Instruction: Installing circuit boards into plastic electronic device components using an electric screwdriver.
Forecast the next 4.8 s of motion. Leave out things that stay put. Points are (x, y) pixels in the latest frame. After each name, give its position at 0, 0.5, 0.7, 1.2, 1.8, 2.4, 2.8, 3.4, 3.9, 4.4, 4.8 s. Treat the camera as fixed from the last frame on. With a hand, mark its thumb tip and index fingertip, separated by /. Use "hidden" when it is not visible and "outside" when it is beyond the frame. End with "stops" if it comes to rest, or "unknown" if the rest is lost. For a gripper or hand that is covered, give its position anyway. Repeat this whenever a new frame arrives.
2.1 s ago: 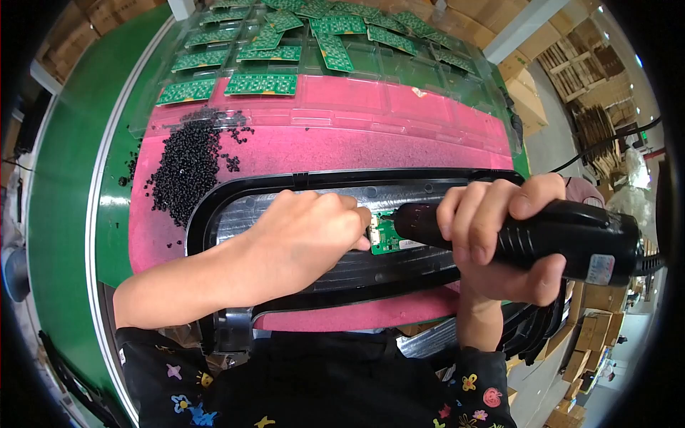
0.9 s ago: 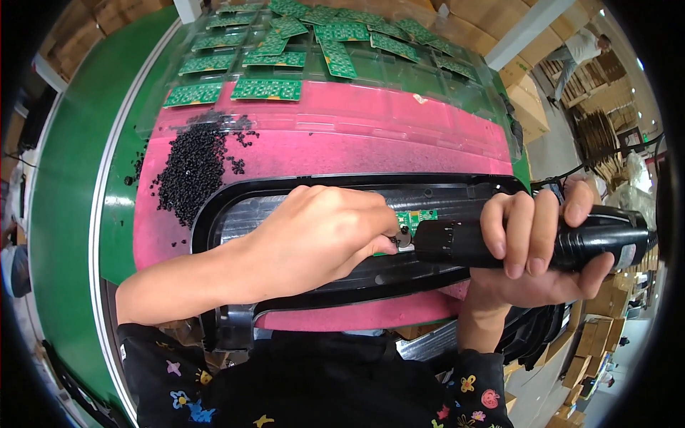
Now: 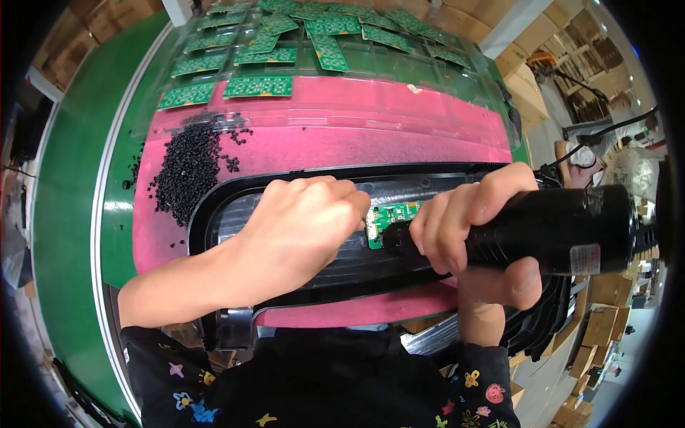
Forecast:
black electric screwdriver: (519, 232) (514, 238) (510, 233) (523, 260) (545, 275) (549, 216) (549, 200) (488, 137) (472, 133) stops
black plastic housing: (359, 257) (359, 257) (359, 257) (359, 257) (359, 257) (359, 257) (359, 257) (359, 247) (392, 220) (125, 242) (53, 245)
black plastic housing: hidden hidden hidden hidden hidden hidden hidden (549, 301) (549, 301) (502, 301) (525, 309)
green circuit board: (392, 218) (392, 218) (392, 218) (392, 218) (392, 218) (392, 218) (392, 218) (389, 236) (332, 244) (199, 265) (120, 273)
left hand: (351, 225)/(348, 214) (350, 226)/(349, 218) (351, 227)/(349, 220) (373, 245)/(372, 229) (378, 254)/(391, 241) (373, 237)/(395, 221) (358, 232)/(408, 204) (259, 220)/(260, 196) (189, 290)/(193, 262) unknown
right hand: (540, 272)/(482, 192) (488, 304)/(455, 216) (449, 300)/(433, 209) (597, 320)/(572, 235) (609, 336)/(594, 254) (579, 231)/(535, 186) (557, 217)/(515, 181) (534, 154)/(526, 144) (597, 261)/(616, 258) (544, 290)/(547, 292) (587, 292)/(592, 291)

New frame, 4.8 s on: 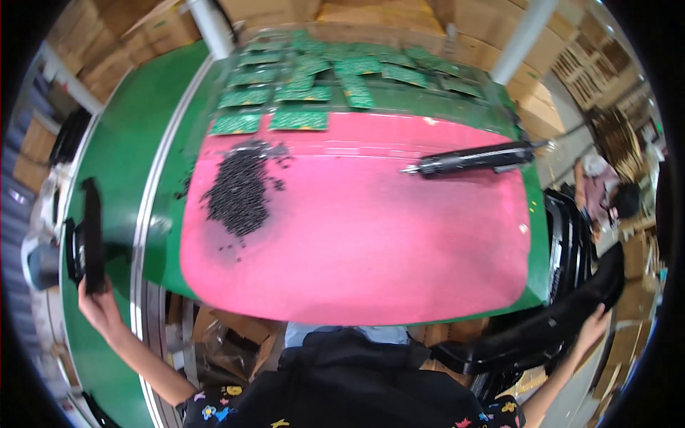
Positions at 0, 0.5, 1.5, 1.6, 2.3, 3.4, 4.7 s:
black plastic housing: (88, 241) (89, 254) (104, 318) stops
black plastic housing: (541, 326) (500, 281) (392, 256) (386, 253) (371, 250) stops
green circuit board: (156, 270) (82, 264) (83, 294) stops
green circuit board: (356, 92) (356, 92) (356, 78) (356, 78) (415, 191) (417, 239) (406, 234)
left hand: (83, 276)/(88, 269) (72, 268)/(69, 253) (325, 210)/(304, 199) (319, 208)/(299, 197) (355, 222)/(375, 157) (377, 263)/(389, 224) (269, 173)/(270, 161)
right hand: (603, 306)/(609, 306) (537, 217)/(540, 199) (366, 91)/(369, 88) (368, 87)/(371, 85) (463, 181)/(463, 157) (447, 258)/(451, 222) (518, 150)/(523, 136)

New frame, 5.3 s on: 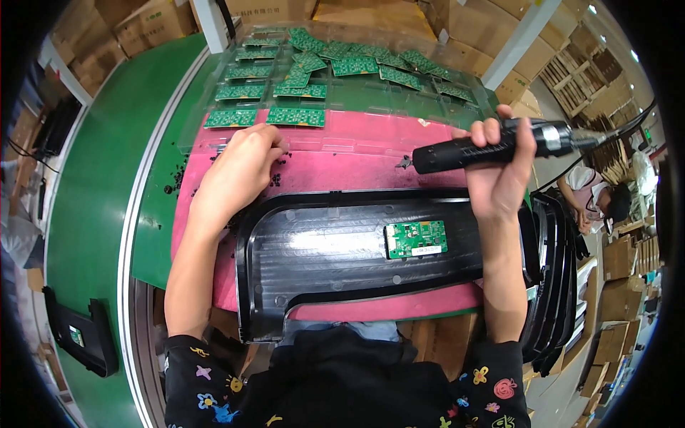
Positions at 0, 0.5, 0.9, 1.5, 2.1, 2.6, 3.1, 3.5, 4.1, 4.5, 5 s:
black electric screwdriver: (487, 148) (516, 208) (522, 215) (516, 215) (513, 218) (513, 210) (523, 185) (518, 182) (514, 208) (505, 228) (490, 206)
left hand: (276, 156)/(279, 150) (400, 201)/(402, 195) (406, 235)/(399, 213) (395, 232)/(393, 214) (399, 240)/(396, 214) (391, 215)/(397, 201) (374, 259)/(374, 248) (361, 258)/(378, 248) (386, 245)/(393, 236) (394, 251)/(399, 236) (388, 207)/(395, 193)
right hand: (526, 121)/(499, 107) (589, 206)/(564, 182) (601, 234)/(581, 198) (592, 252)/(574, 206) (591, 254)/(572, 211) (586, 245)/(567, 203) (548, 185)/(520, 167) (535, 178)/(512, 165) (586, 217)/(562, 193) (570, 269)/(554, 226) (535, 228)/(504, 188)

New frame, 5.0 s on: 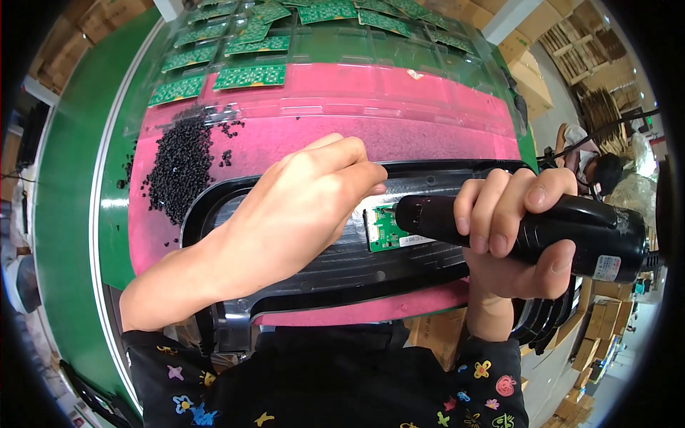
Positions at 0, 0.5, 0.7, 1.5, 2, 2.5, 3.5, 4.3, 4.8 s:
black electric screwdriver: (524, 230) (523, 200) (518, 167) (537, 255) (531, 249) (522, 239) (536, 271) (566, 241) (558, 220)
left hand: (368, 192)/(377, 174) (371, 182)/(349, 182) (356, 154)/(342, 152) (380, 252)/(378, 229) (377, 250)/(381, 225) (365, 187)/(390, 169) (387, 255)/(411, 219) (371, 250)/(374, 147) (327, 174)/(348, 148)
right hand: (576, 267)/(540, 192) (498, 212)/(489, 148) (443, 186)/(442, 143) (626, 300)/(615, 239) (618, 293)/(589, 226) (534, 287)/(491, 205) (610, 337)/(603, 266) (607, 271)/(577, 208) (588, 238)/(550, 192)

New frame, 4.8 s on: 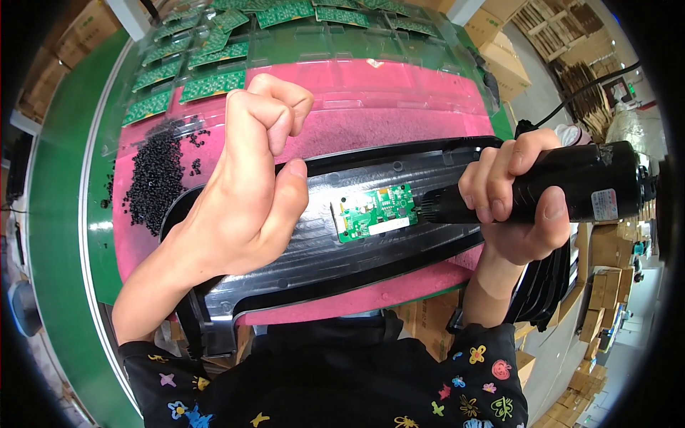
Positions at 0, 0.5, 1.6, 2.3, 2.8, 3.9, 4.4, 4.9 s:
black electric screwdriver: (535, 187) (530, 180) (437, 65) stops
black plastic housing: (342, 244) (342, 244) (119, 99) (53, 247) (53, 269) (58, 315) stops
black plastic housing: hidden hidden (507, 250) (536, 247) (594, 202) (329, 230) (341, 241) (341, 241)
green circuit board: (376, 213) (376, 213) (98, 152) (57, 243) (49, 280) (55, 318) stops
green circuit board: (213, 86) (213, 86) (213, 86) (213, 86) (213, 86) (195, 80) (320, 153) (387, 187)
left hand: (281, 168)/(288, 139) (282, 156)/(289, 118) (76, 272)/(62, 256) (53, 316)/(54, 319) (49, 292)/(39, 299) (235, 182)/(215, 158) (270, 179)/(283, 116) (323, 222)/(338, 146)
right hand: (565, 198)/(516, 156) (527, 188)/(490, 155) (539, 191)/(547, 202) (547, 206)/(549, 208) (583, 229)/(588, 230) (227, 120)/(224, 66) (411, 168)/(409, 100) (424, 218)/(445, 163)

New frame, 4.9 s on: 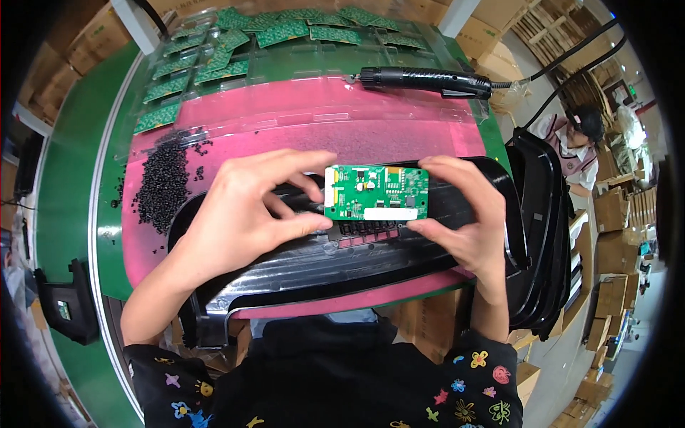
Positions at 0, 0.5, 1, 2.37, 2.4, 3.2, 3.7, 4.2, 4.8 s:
black electric screwdriver: (425, 80) (425, 80) (425, 80) (484, 154) (490, 160) (481, 212) (492, 157) (476, 138) (454, 109)
green circuit board: (377, 193) (366, 227) (367, 224) (358, 208) stops
left hand: (319, 225)/(332, 156) (322, 256)/(331, 208) (325, 252)/(331, 204) (307, 195)/(306, 189) (313, 199)/(313, 191) (328, 209)/(328, 195) (320, 206)/(326, 190) (316, 209)/(333, 198) (288, 215)/(328, 205)
right hand: (414, 221)/(431, 169) (407, 245)/(405, 199) (408, 243)/(406, 196) (591, 128)/(530, 81) (594, 141)/(537, 97) (579, 263)/(553, 191) (600, 171)/(525, 105) (535, 129)/(459, 104) (457, 106)/(422, 107)

